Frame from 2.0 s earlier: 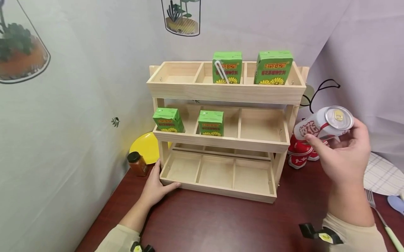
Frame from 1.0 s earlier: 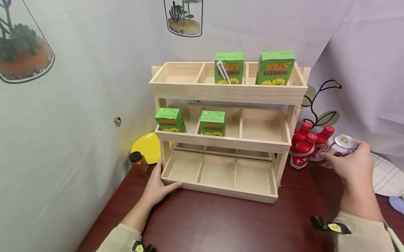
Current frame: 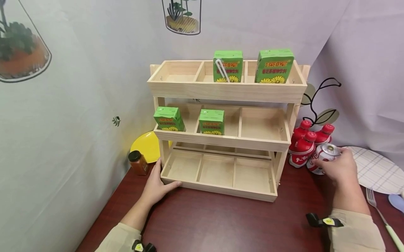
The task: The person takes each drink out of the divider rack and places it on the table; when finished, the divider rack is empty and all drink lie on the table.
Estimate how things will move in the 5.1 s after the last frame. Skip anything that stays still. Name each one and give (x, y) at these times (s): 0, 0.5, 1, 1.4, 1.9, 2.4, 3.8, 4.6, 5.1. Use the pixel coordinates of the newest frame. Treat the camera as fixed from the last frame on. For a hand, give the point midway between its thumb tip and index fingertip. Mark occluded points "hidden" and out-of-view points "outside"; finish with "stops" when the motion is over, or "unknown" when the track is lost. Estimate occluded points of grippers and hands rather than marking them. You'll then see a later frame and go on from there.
green tea carton: (211, 122) (211, 122) (211, 122) (211, 122) (211, 122) (211, 122) (215, 119) (250, 131) (274, 147)
right hand: (327, 156) (327, 154) (343, 130) (322, 126) (252, 137) (222, 127) (218, 118) (258, 132) (288, 149)

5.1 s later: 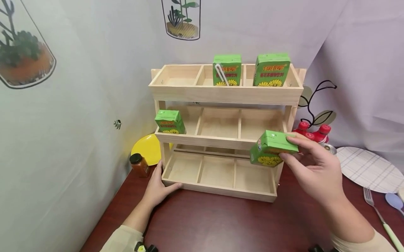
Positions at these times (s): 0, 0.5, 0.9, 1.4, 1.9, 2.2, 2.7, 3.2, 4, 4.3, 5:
green tea carton: (272, 148) (299, 163) (305, 174) (302, 172) (300, 171) (300, 170) (292, 173) stops
right hand: (286, 150) (314, 166) (318, 175) (312, 170) (313, 170) (312, 169) (313, 165) (290, 165) (224, 133) (202, 127) (167, 119)

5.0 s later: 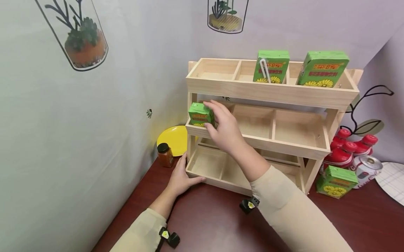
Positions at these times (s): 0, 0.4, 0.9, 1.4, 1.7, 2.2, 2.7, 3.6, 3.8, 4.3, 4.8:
green tea carton: (201, 115) (201, 115) (211, 115) (220, 115) (229, 119) (246, 125) (265, 132) (304, 147) (314, 151) (339, 162) (385, 165)
right hand: (202, 112) (203, 113) (214, 111) (227, 110) (235, 114) (256, 120) (279, 130) (326, 150) (337, 155) (365, 167) outside

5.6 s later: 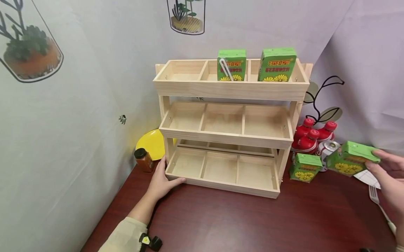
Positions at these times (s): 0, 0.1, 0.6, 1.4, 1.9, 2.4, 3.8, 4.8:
green tea carton: (351, 159) (348, 160) (337, 167) (330, 171) (331, 172) (335, 173) stops
right hand: (373, 159) (371, 161) (355, 166) (346, 170) (346, 170) (357, 157) (282, 69) (268, 54)

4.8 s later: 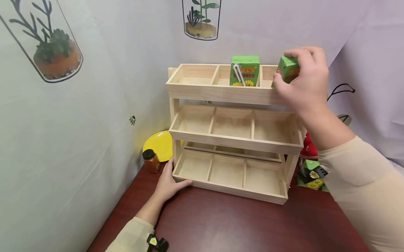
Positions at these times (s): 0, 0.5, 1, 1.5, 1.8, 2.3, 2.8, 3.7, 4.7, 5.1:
green tea carton: (288, 69) (322, 61) (334, 137) (324, 178) (317, 187) (312, 188) (311, 187) (311, 185) (318, 190) (318, 190)
right hand: (282, 60) (326, 39) (334, 122) (320, 167) (311, 178) (314, 179) (310, 186) (312, 182) (298, 86) (264, 74)

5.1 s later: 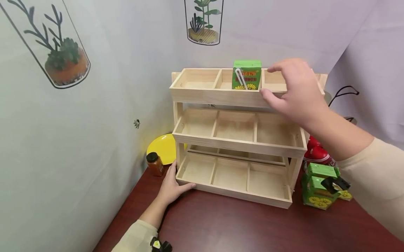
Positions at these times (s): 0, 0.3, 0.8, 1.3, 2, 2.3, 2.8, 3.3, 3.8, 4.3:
green tea carton with straw: (247, 75) (247, 75) (249, 74) (254, 72) (273, 79) (285, 99) (321, 125) (345, 147) (373, 184) (369, 200)
right hand: (265, 78) (251, 68) (254, 67) (260, 68) (285, 75) (304, 97) (342, 126) (368, 147) (395, 180) (387, 199)

